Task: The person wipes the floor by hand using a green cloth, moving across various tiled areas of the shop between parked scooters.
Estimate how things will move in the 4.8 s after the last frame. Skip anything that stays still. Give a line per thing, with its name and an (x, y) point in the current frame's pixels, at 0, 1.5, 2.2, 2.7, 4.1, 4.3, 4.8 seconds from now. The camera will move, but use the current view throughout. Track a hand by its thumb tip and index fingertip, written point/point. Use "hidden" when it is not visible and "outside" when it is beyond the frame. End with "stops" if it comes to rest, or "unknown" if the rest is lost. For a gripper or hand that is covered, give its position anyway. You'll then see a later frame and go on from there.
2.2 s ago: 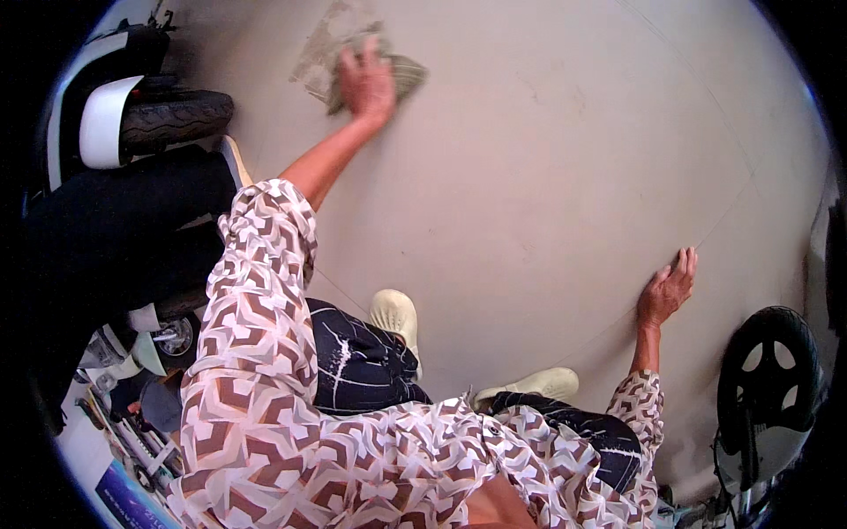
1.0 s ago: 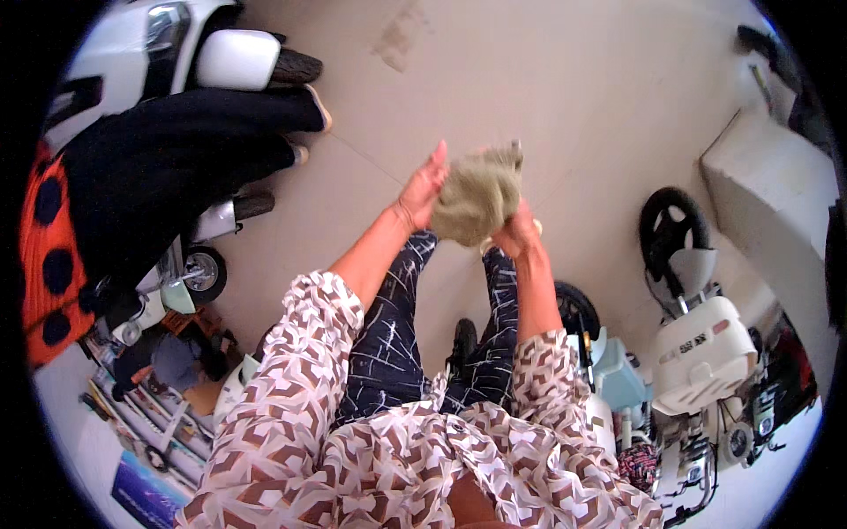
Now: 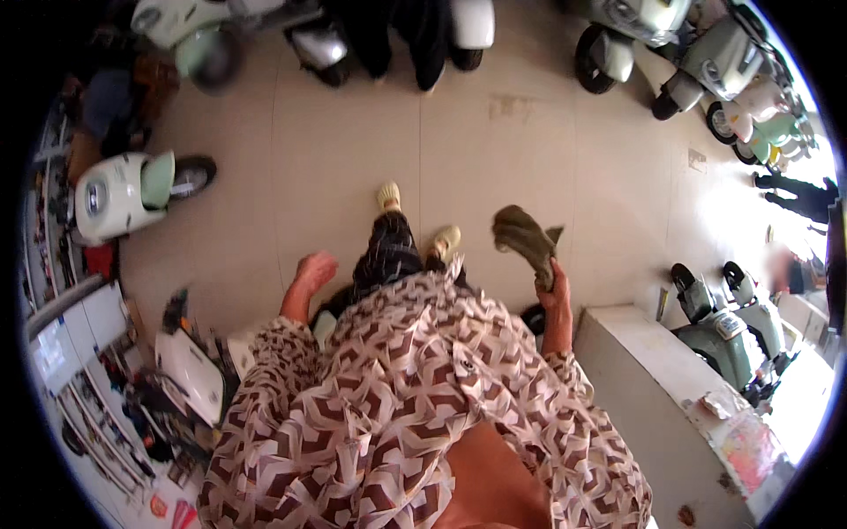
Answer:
olive green cloth: (527, 239) hidden (518, 190) (629, 237) (632, 158) (548, 172) (681, 164)
left hand: (330, 248)/(336, 251) (318, 277)/(325, 275) (339, 280)/(347, 277) (428, 234)/(425, 234) (547, 156)/(563, 163) (510, 156)/(515, 153) (676, 204)/(670, 199)
right hand: (559, 256)/(552, 258) (543, 235)/(541, 237) (535, 184)/(534, 187) (645, 238)/(643, 234) (629, 187)/(612, 167) (599, 194)/(586, 180) (690, 187)/(669, 177)

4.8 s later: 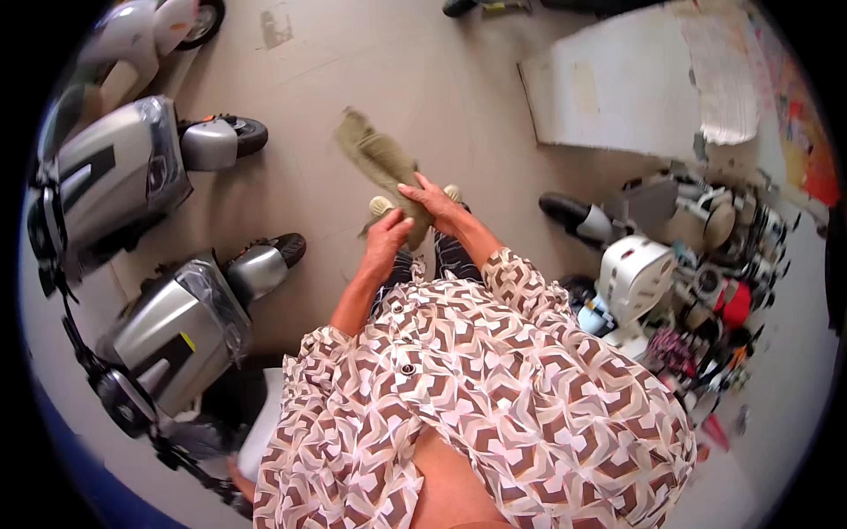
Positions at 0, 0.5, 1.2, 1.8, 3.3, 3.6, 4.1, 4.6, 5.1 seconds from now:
olive green cloth: (385, 168) (543, 198) (572, 123) (516, 224) (508, 181) (511, 277) (528, 233) (596, 198) (619, 195)
left hand: (406, 220)/(409, 212) (424, 214)/(425, 209) (490, 175)/(484, 162) (501, 237)/(491, 154) (533, 234)/(537, 174) (548, 229)/(531, 179) (511, 204)/(505, 168) (456, 193)/(461, 169) (440, 174)/(442, 162)
right hand: (401, 189)/(406, 181) (540, 185)/(542, 189) (548, 134)/(573, 111) (514, 244)/(494, 228) (486, 194)/(471, 173) (482, 303)/(462, 288) (515, 254)/(505, 228) (571, 206)/(579, 185) (584, 190)/(598, 173)

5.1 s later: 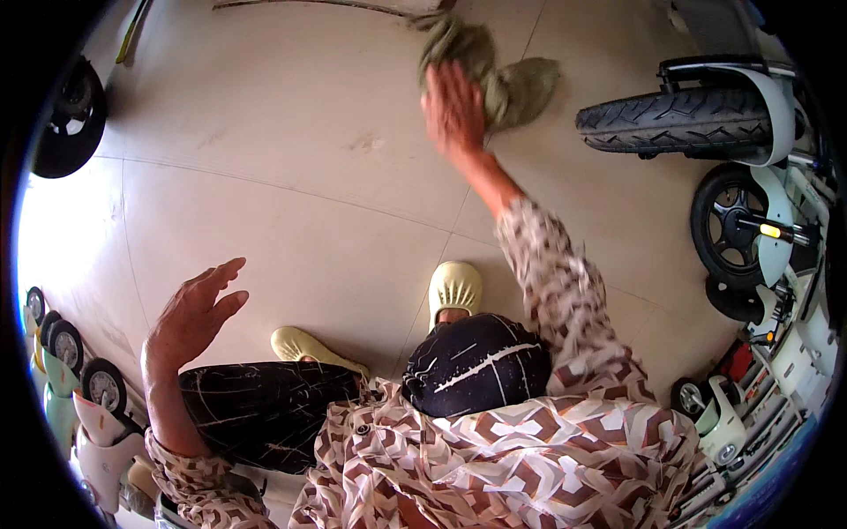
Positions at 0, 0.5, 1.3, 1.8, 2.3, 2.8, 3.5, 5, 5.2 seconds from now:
olive green cloth: (482, 79) (548, 73) (602, 77) (556, 125) (389, 215) (385, 217) (357, 195) (216, 170) (231, 163)
left hand: (242, 295)/(241, 260) (241, 285)/(240, 253) (244, 282)/(247, 248) (246, 290)/(247, 256) (277, 258)/(276, 232) (411, 260)/(404, 219) (381, 206)/(359, 171) (218, 152)/(200, 145) (260, 161)/(235, 156)
right hand: (430, 98)/(440, 67) (514, 70)/(548, 58) (544, 42)/(577, 36) (517, 123)/(537, 98) (361, 259)/(343, 235) (493, 146)/(498, 122) (502, 148)/(506, 126) (528, 149)/(532, 127) (535, 149)/(539, 127)

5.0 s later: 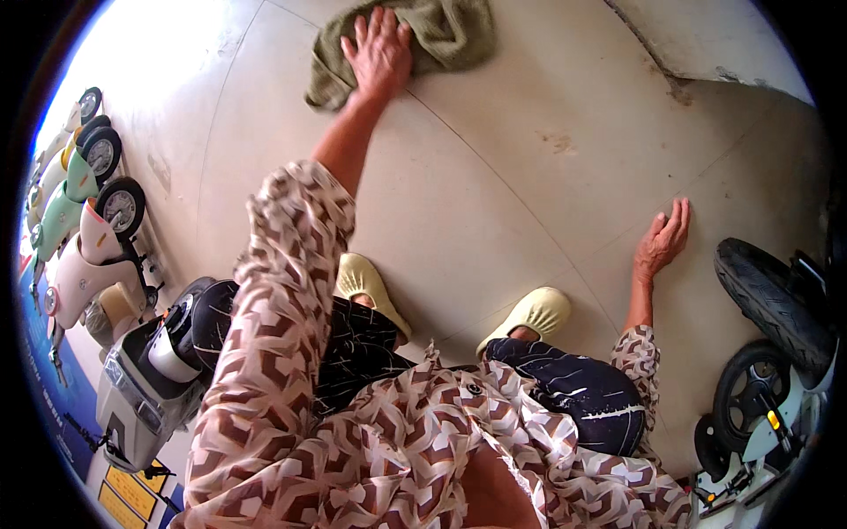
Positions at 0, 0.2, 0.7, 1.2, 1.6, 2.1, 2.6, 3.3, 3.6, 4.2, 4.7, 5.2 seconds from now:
olive green cloth: (397, 42) (418, 47) (419, 31) (422, 24) (500, 148) (460, 79) (489, 103) (545, 158) (578, 113) (640, 128) (637, 135) (634, 144)
left hand: (413, 29)/(394, 11) (451, 63)/(422, 43) (446, 48)/(405, 27) (464, 48)/(432, 17) (507, 170)/(508, 124) (486, 113)/(460, 77) (481, 114)/(484, 81) (546, 179)/(553, 168) (581, 119)/(573, 112) (632, 170)/(658, 154) (673, 107)/(679, 80) (621, 195)/(644, 163)
right hand: (667, 213)/(680, 199) (670, 216)/(684, 203) (672, 216)/(685, 202) (674, 215)/(688, 202) (674, 217)/(689, 204) (665, 206)/(680, 194) (654, 197)/(667, 184) (639, 186)/(656, 174) (633, 210)/(652, 200) (592, 213)/(611, 202) (539, 259)/(562, 238) (588, 241)/(607, 218)

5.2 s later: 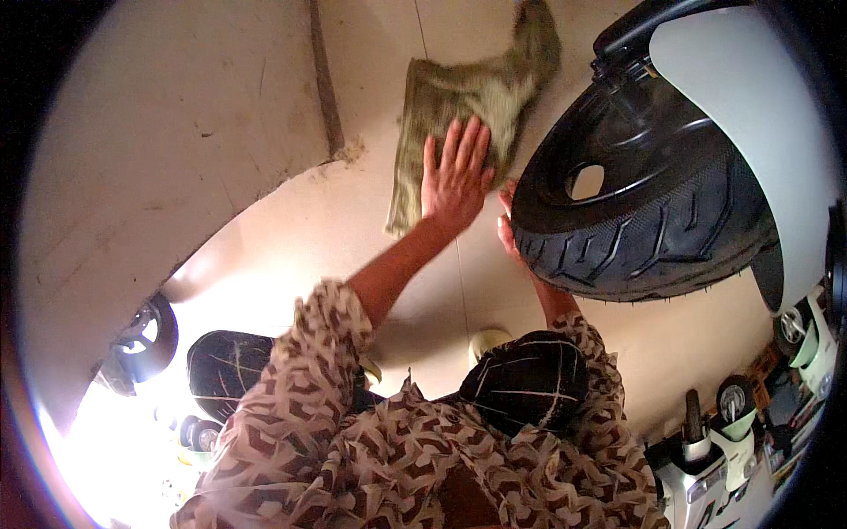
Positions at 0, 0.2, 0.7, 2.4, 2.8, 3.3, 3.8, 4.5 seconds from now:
olive green cloth: (466, 111) (474, 92) outside (442, 72) (462, 79) (542, 203) (610, 256) (582, 236)
left hand: (495, 160)/(487, 117) (508, 131)/(503, 89) outside (500, 55)/(487, 17) (501, 97)/(490, 57) (555, 238)/(554, 206) (586, 275)/(594, 264) (535, 233)/(541, 201)
right hand: (504, 216)/(507, 184) (511, 223)/(514, 192) (507, 231)/(509, 200) (540, 200)/(507, 196) (512, 228)/(517, 201) (586, 191)/(591, 182) (626, 242)/(631, 225) (564, 273)/(594, 248)

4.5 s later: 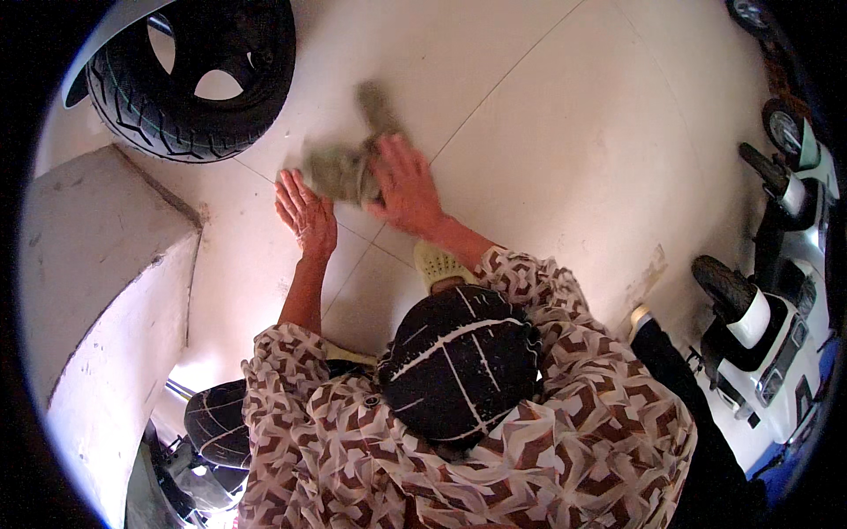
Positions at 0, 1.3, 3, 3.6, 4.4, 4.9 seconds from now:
olive green cloth: (355, 159) (457, 100) (620, 108) (569, 135) (568, 184) (649, 21)
left hand: (326, 195)/(295, 172) (334, 186)/(307, 166) (373, 174)/(340, 152) (366, 174)/(333, 153) (440, 108)/(417, 78) (491, 34)/outside
right hand: (373, 205)/(380, 155) (475, 112)/(481, 92) (627, 122)/(646, 116) (591, 153)/(601, 129) (577, 199)/(597, 181) (614, 8)/(647, 17)

